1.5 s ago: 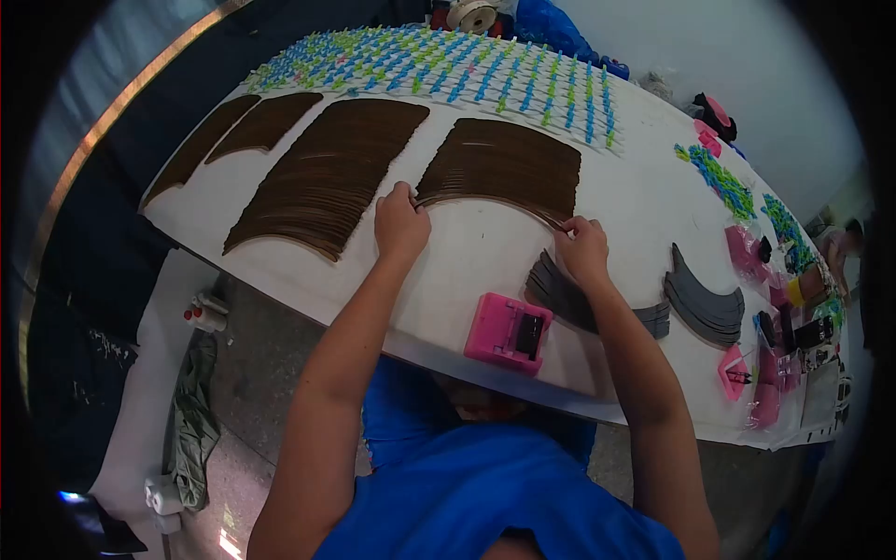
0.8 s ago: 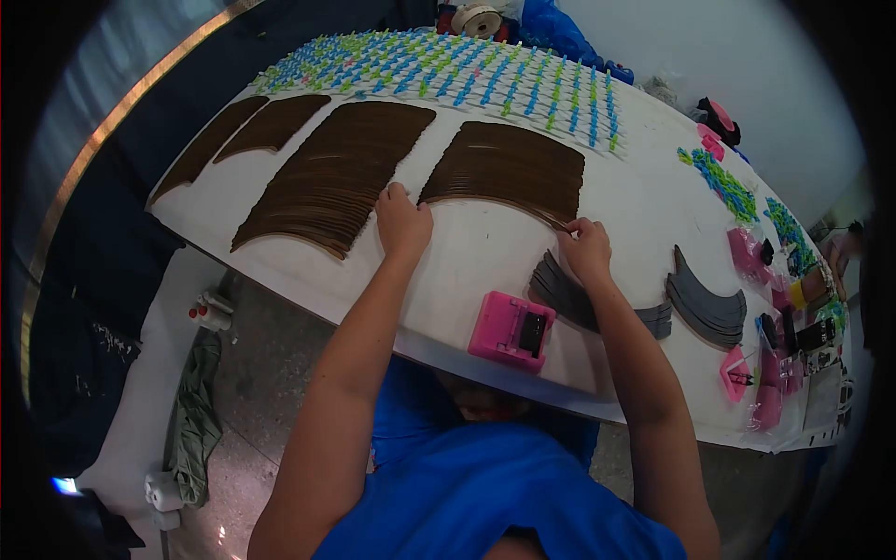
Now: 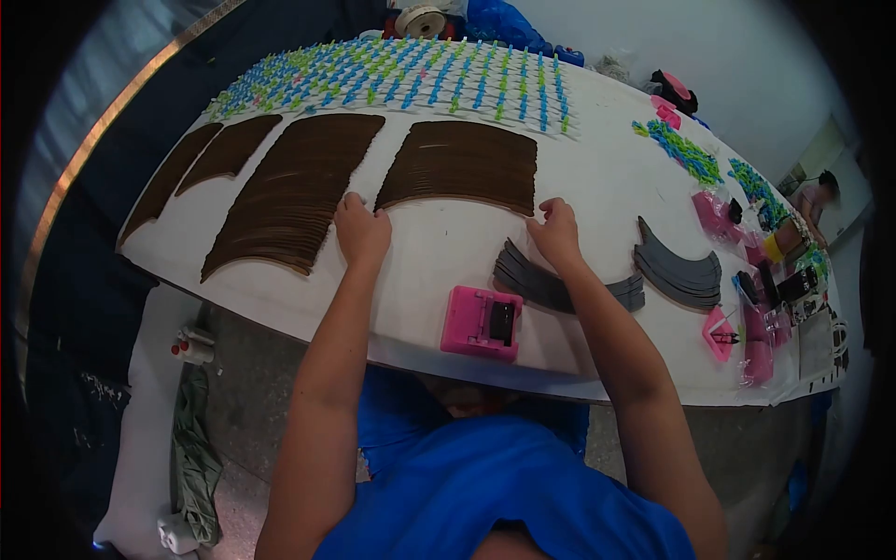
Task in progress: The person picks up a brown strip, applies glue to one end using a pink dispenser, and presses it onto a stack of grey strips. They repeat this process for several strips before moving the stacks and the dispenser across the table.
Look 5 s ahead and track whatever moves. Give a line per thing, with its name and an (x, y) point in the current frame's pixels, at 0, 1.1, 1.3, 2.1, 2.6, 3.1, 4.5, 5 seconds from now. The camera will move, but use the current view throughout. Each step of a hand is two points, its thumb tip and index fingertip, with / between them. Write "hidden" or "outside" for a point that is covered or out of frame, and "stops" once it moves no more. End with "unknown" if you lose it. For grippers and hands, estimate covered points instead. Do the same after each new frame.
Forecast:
curved brown strip: hidden (561, 308) (542, 288) (442, 209) (453, 201) (412, 237) (402, 297) (518, 315)
left hand: (378, 210)/(361, 202) (442, 271)/(435, 260) (529, 289)/(526, 282) (488, 290)/(486, 292) (489, 290)/(481, 290) (458, 294)/(464, 295) (470, 315)/(484, 309) (477, 314)/(492, 310)
right hand: (531, 218)/(546, 207) (603, 312)/(610, 309) (577, 294)/(583, 292) (509, 312)/(508, 302) (503, 310)/(495, 299) (512, 311)/(504, 297) (541, 321)/(526, 317) (620, 331)/(612, 327)

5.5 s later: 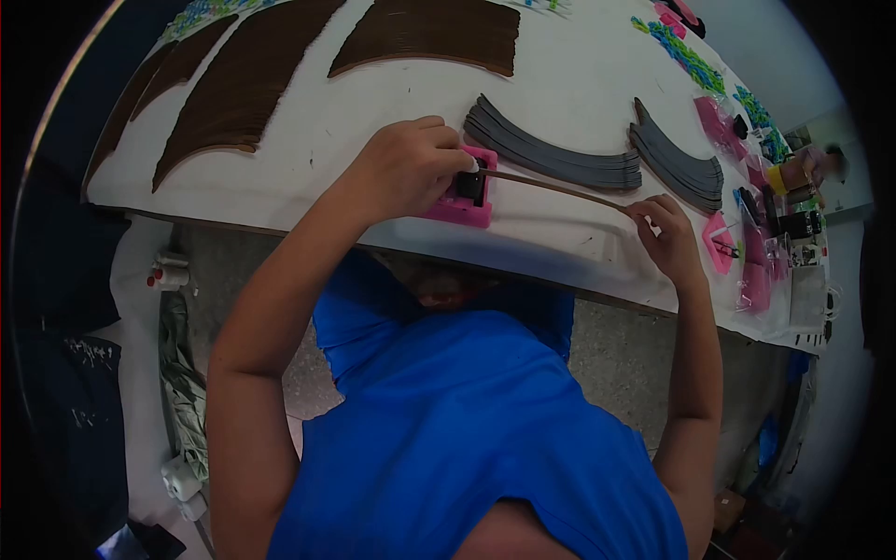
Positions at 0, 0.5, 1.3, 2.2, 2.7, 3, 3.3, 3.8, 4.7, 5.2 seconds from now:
curved brown strip: (539, 183) (562, 178) (585, 144) (498, 87) (452, 68) (429, 67) (423, 67) stops
left hand: (450, 170)/(461, 168) (462, 170)/(477, 171) (466, 135)/(474, 117) (339, 131)/(345, 117) (320, 104)/(324, 95) (359, 89)/(363, 82) (381, 80)/(387, 76) (394, 104)/(390, 94) (399, 94)/(389, 80) (398, 94)/(388, 80)
right hand: (642, 219)/(632, 210) (667, 209)/(660, 200) (697, 179)/(698, 173) (623, 156)/(628, 128) (568, 107)/(570, 97) (522, 79)/(523, 77) (508, 77)/(510, 76) (505, 91)/(516, 84) (482, 102)/(494, 84) (482, 101)/(494, 84)

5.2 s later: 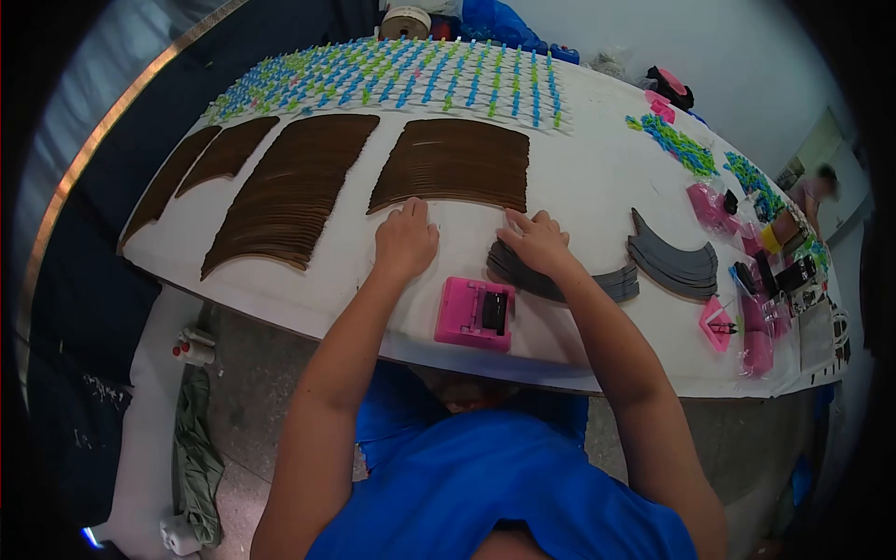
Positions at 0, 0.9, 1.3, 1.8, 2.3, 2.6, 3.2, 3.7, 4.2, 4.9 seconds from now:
left hand: (430, 228)/(421, 214) (423, 226)/(408, 215) (423, 228)/(408, 216) (450, 234)/(444, 221) (462, 232)/(457, 209) (462, 233)/(455, 211) (461, 234)/(454, 215) (458, 233)/(453, 213) (455, 232)/(451, 216) (406, 236)/(390, 225)
right hand: (500, 235)/(510, 214) (525, 248)/(526, 229) (558, 301)/(559, 262) (572, 307)/(558, 269) (563, 309)/(562, 269) (563, 308)/(563, 269) (558, 286)/(558, 255) (518, 236)/(517, 222) (517, 235)/(518, 222) (545, 249)/(541, 235)

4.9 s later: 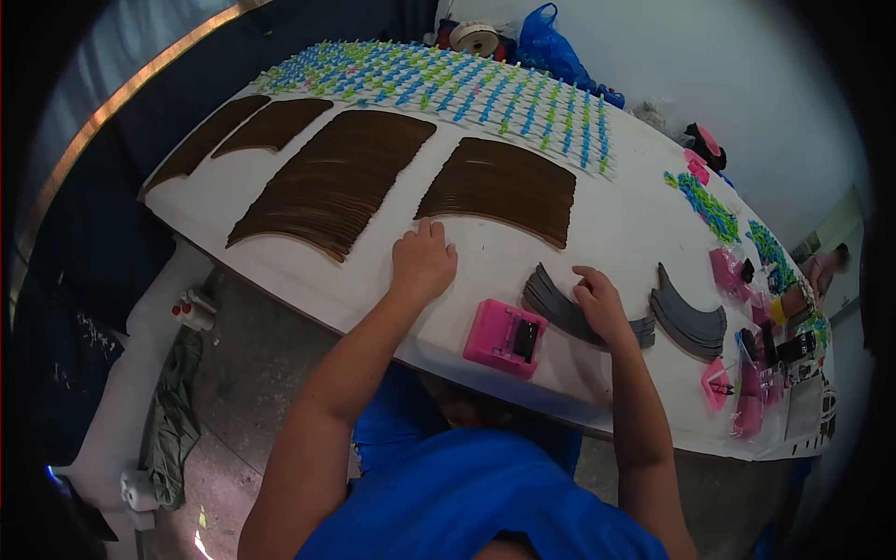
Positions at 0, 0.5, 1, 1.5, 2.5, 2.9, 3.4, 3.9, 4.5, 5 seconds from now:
stack of curved grey strips: (574, 321) (574, 321) (588, 334) (634, 359) (645, 362) stops
curved brown strip: hidden hidden hidden hidden hidden (632, 367) (633, 359) (571, 323) (454, 271) (473, 227)
left hand: (449, 249)/(435, 236) (449, 247)/(435, 234) (450, 265)/(449, 259) (485, 375)/(501, 296) (482, 371)/(493, 293) (485, 371)/(496, 296) (486, 367)/(490, 294) (544, 327)/(550, 320) (512, 311)/(513, 308) (505, 300)/(511, 303)
right hand: (577, 288)/(574, 274) (597, 348)/(603, 316) (601, 361)/(596, 330) (638, 385)/(643, 355) (644, 381)/(649, 377) (647, 379)/(652, 380) (655, 369)/(663, 369) (585, 329)/(596, 326) (562, 329)/(565, 325) (538, 332)/(531, 322)

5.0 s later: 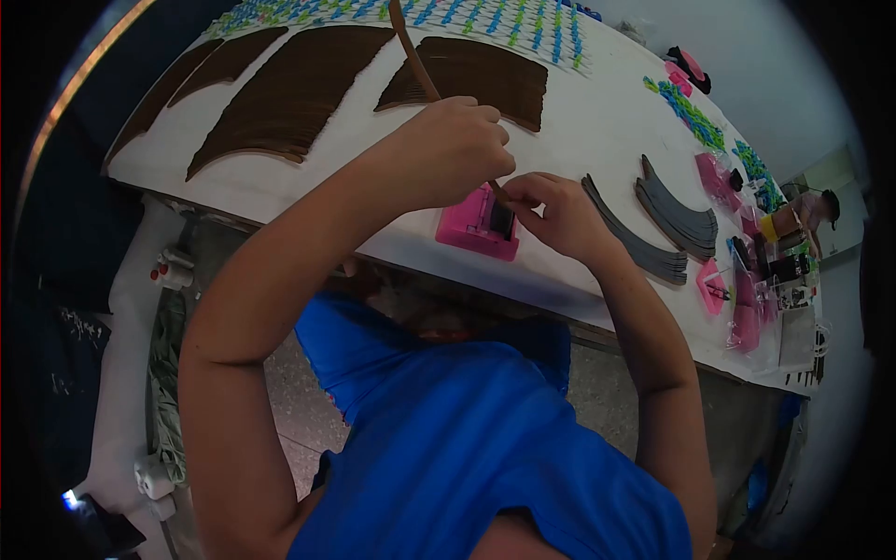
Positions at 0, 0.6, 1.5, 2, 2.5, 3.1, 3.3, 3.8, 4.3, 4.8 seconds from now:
curved brown strip: (433, 94) (447, 91) (396, 159) (402, 174) (502, 207) (547, 224) (558, 226) (635, 189) (585, 182) (553, 163)
left hand: (474, 165)/(480, 167) (469, 165)/(475, 170) (462, 193)/(471, 193) (468, 203)/(484, 199) (473, 206)/(489, 202) (485, 207)/(500, 207) (487, 207)/(500, 207) (524, 211)/(540, 199) (478, 174)/(485, 162) (430, 162)/(435, 155)
right hand: (516, 206)/(507, 194) (506, 207)/(499, 195) (529, 218)/(518, 208) (541, 223)/(525, 212) (571, 234)/(559, 226) (639, 271)/(638, 261) (643, 271)/(641, 260) (727, 194)/(724, 182) (698, 204)/(693, 198) (682, 220)/(666, 211)

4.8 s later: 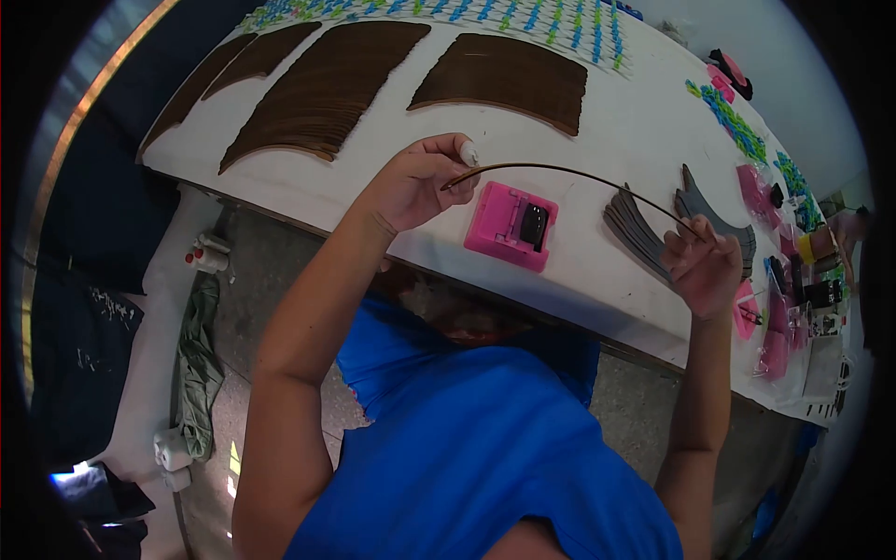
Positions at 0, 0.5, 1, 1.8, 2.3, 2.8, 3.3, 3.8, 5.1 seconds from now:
curved brown strip: (585, 175) (550, 127) (502, 113) (491, 118) (494, 117) (494, 111) stops
left hand: (457, 169)/(462, 162) (432, 148)/(440, 142) (436, 127)/(435, 117) (474, 151)/(473, 143) (479, 142)/(475, 127) (479, 137)/(476, 122) (479, 140)/(479, 117) (465, 141)/(460, 130) (449, 139)/(430, 122)
right hand: (719, 242)/(702, 231) (656, 192)/(660, 180) (599, 145)/(599, 143) (573, 155)/(578, 138) (554, 168)/(561, 155) (552, 165)/(559, 138) (549, 165)/(560, 139) (547, 164)/(561, 146) (623, 219)/(627, 206)

